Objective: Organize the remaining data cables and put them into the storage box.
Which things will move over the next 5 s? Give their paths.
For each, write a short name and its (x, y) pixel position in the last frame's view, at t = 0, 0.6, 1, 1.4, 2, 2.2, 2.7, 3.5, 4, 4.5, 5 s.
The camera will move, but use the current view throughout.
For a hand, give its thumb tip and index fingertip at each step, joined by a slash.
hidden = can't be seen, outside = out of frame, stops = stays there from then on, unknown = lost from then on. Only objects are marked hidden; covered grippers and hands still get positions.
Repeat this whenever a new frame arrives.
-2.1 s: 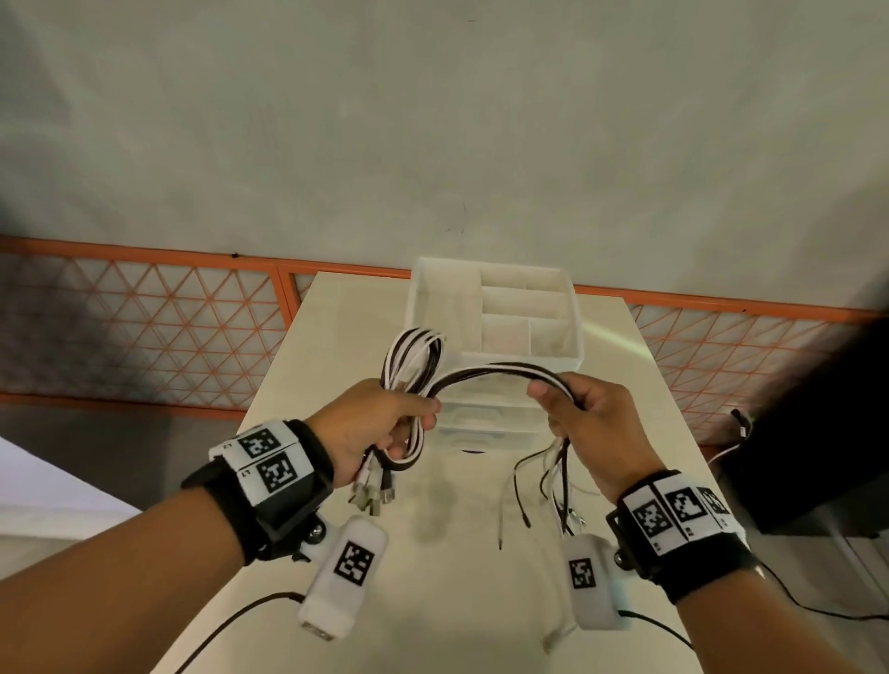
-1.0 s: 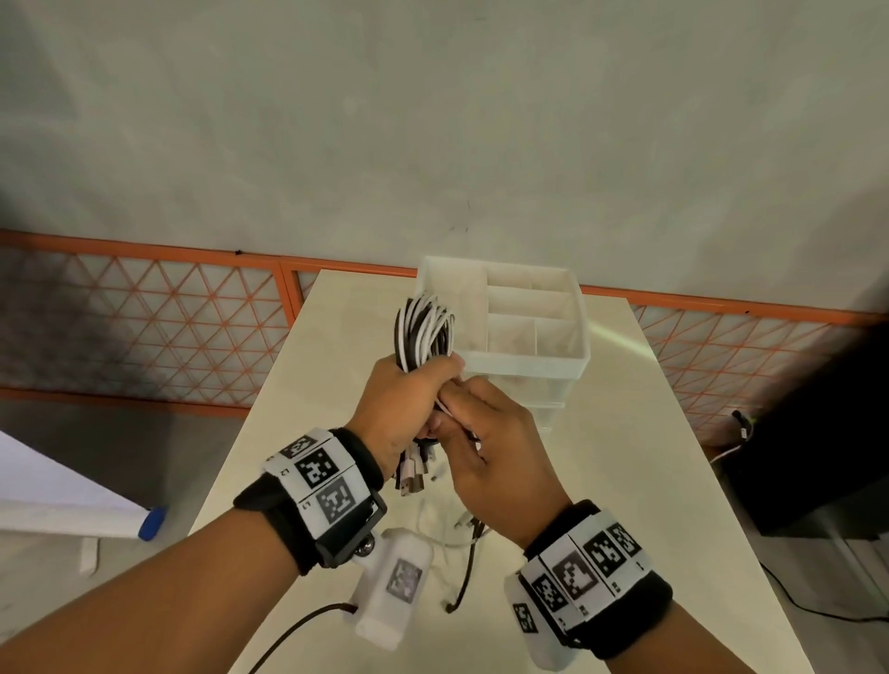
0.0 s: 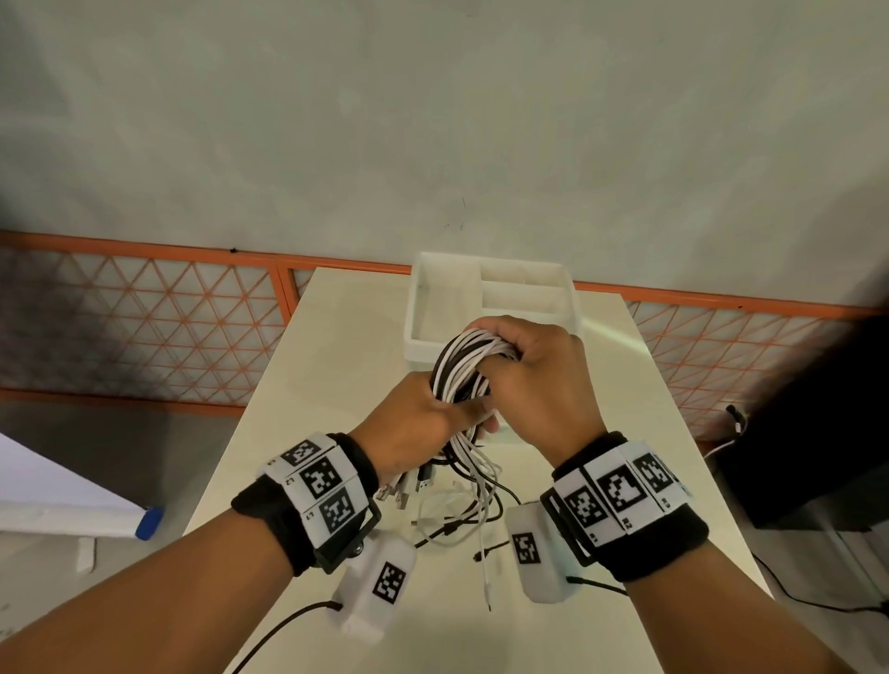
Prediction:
bundle of black and white data cables: (461, 396) (437, 369) (437, 386) (481, 420) (438, 406) (448, 407) (441, 390) (452, 383) (446, 382) (458, 405) (439, 379)
left hand: (493, 400)/(495, 418) (462, 347)/(474, 361) (473, 360)/(483, 385) (499, 455)/(486, 444) (470, 383)/(476, 404) (491, 366)/(476, 410) (479, 365)/(479, 379) (496, 364)/(489, 369) (492, 362)/(478, 386) (527, 367)/(517, 403) (489, 352)/(490, 367)
right hand: (495, 360)/(461, 335) (425, 430)/(449, 331) (492, 447)/(474, 435) (504, 411)/(519, 408) (512, 376)/(507, 406) (499, 373)/(483, 404) (471, 382)/(466, 403) (478, 409)/(475, 414) (494, 396)/(498, 429) (470, 394)/(448, 391) (449, 408)/(442, 379)

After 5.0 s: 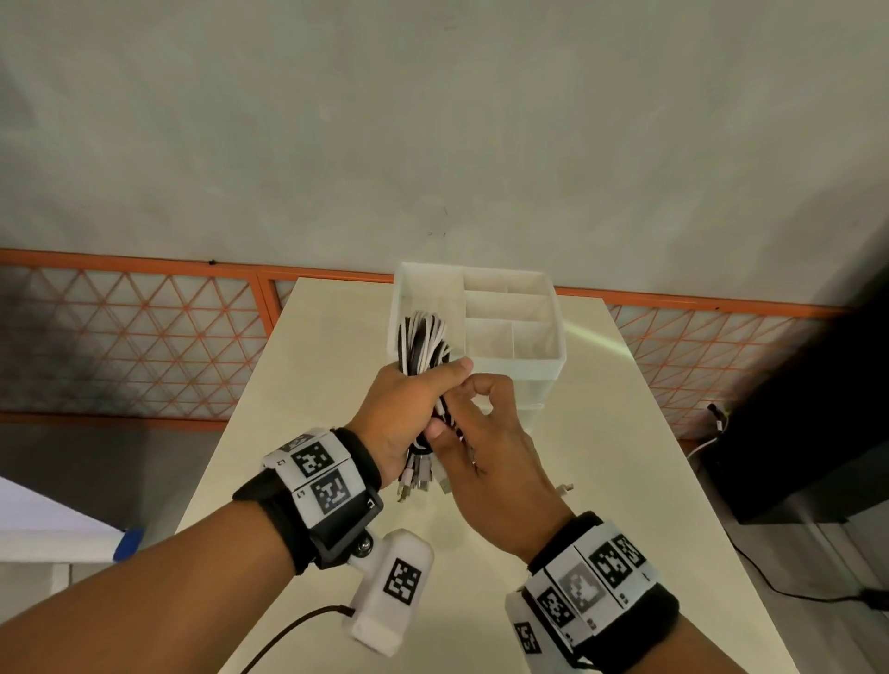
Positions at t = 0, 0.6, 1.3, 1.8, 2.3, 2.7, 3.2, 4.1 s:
bundle of black and white data cables: (422, 392) (431, 428) (421, 414) (433, 418) (420, 413) (433, 403) (432, 414) (433, 451)
left hand: (472, 364)/(474, 379) (472, 435)/(469, 437) (459, 412)/(463, 407) (465, 437)/(473, 436) (451, 423)/(467, 402) (460, 419)/(464, 405) (447, 415)/(420, 395) (439, 447)/(443, 423)
right hand: (433, 422)/(426, 392) (451, 494)/(457, 500) (484, 420)/(465, 432) (465, 419)/(452, 425) (446, 413)/(454, 369) (417, 460)/(428, 381) (417, 475)/(437, 400) (423, 502)/(428, 404)

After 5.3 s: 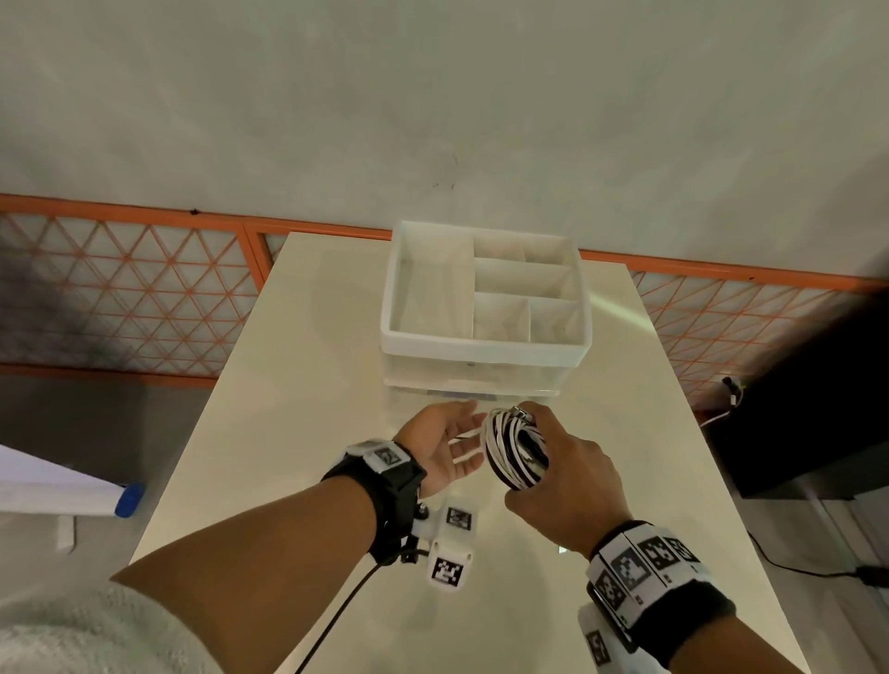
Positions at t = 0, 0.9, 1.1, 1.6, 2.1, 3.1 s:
bundle of black and white data cables: (515, 447) (510, 431) (509, 427) (451, 436) (452, 439) (473, 421)
clear plastic drawer: (469, 409) (462, 431) (460, 449) (457, 455) (457, 455) (462, 432)
left hand: (482, 411)/(488, 419) (406, 451)/(428, 443) (397, 483)/(431, 468) (406, 451)/(415, 433) (445, 452)/(452, 427) (462, 463)/(461, 430)
right hand: (512, 497)/(515, 409) (505, 484)/(506, 392) (511, 481)/(505, 391) (477, 484)/(447, 402) (457, 481)/(434, 396) (475, 470)/(458, 438)

